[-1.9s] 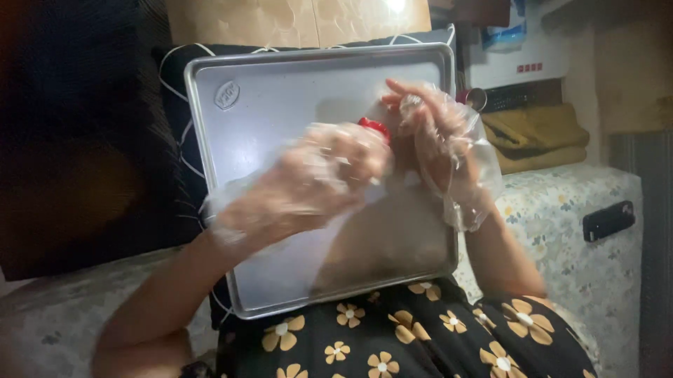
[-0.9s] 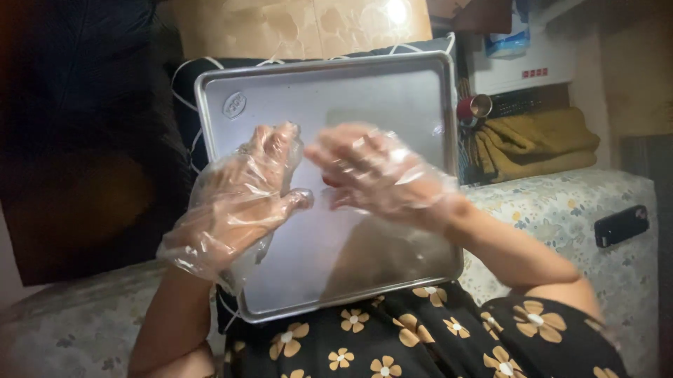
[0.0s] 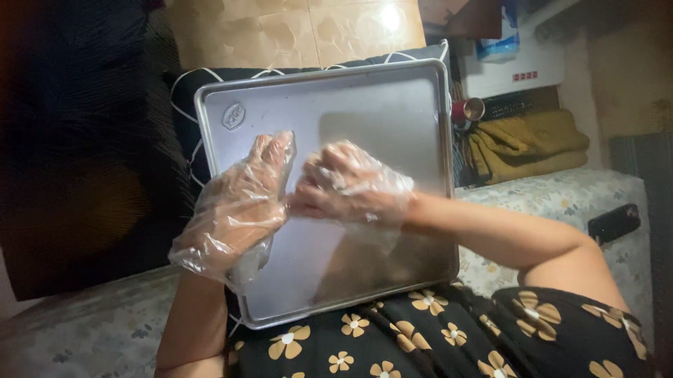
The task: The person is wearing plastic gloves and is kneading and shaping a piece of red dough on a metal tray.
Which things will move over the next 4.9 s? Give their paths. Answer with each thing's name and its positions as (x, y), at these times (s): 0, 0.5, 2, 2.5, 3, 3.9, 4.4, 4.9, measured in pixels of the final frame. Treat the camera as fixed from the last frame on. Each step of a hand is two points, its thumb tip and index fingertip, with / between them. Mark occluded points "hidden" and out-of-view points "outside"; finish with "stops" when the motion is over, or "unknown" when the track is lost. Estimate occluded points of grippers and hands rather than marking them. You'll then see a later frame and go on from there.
red dough: (319, 191) hidden (341, 198) (335, 190) (323, 166) (318, 163) (335, 190) (334, 186)
left hand: (288, 188)/(289, 143) (287, 186)/(281, 144) (295, 185)/(282, 142) (285, 181)/(281, 143) (287, 181)/(285, 161) (281, 184)/(285, 150) (286, 183)/(285, 139) (290, 187)/(283, 162)
right hand: (304, 211)/(299, 187) (345, 206)/(328, 178) (313, 233)/(301, 190) (319, 174)/(299, 176) (310, 172)/(307, 161) (297, 159)/(314, 163) (317, 210)/(316, 192) (319, 190)/(312, 169)

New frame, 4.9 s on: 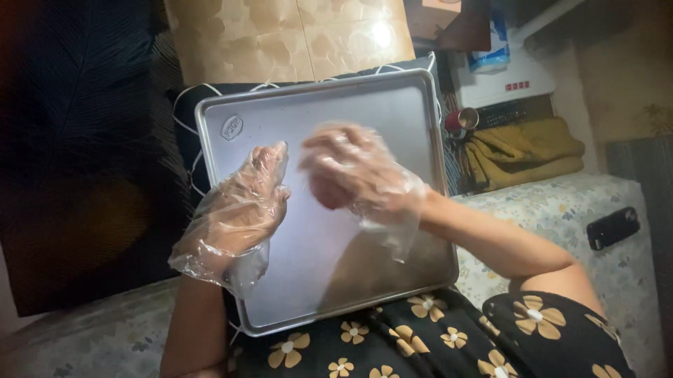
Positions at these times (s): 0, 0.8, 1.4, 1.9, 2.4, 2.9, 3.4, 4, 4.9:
red dough: (328, 190) (337, 183) (310, 181) (324, 191) (336, 204) (312, 172) (327, 193) (329, 201) (341, 174)
left hand: (287, 193)/(280, 169) (286, 193)/(279, 157) (286, 186)/(278, 155) (295, 189)/(280, 157) (293, 190)/(274, 154) (290, 186)/(276, 153) (294, 190)/(277, 157) (291, 188)/(278, 159) (356, 199)/(350, 167)
right hand: (314, 194)/(307, 174) (329, 194)/(325, 165) (289, 192)/(300, 174) (304, 205)/(309, 190) (329, 199)/(318, 197) (297, 187)/(287, 180) (320, 225)/(320, 197) (312, 208)/(304, 166) (388, 179)/(377, 153)

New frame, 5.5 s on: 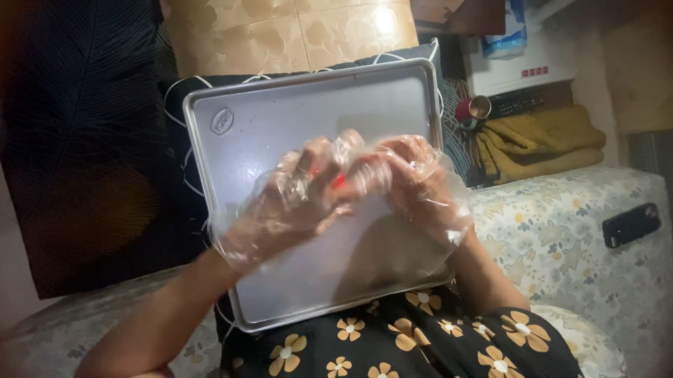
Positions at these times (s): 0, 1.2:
red dough: (332, 176) (344, 163)
left hand: (358, 186)/(335, 185) (356, 171)/(350, 173)

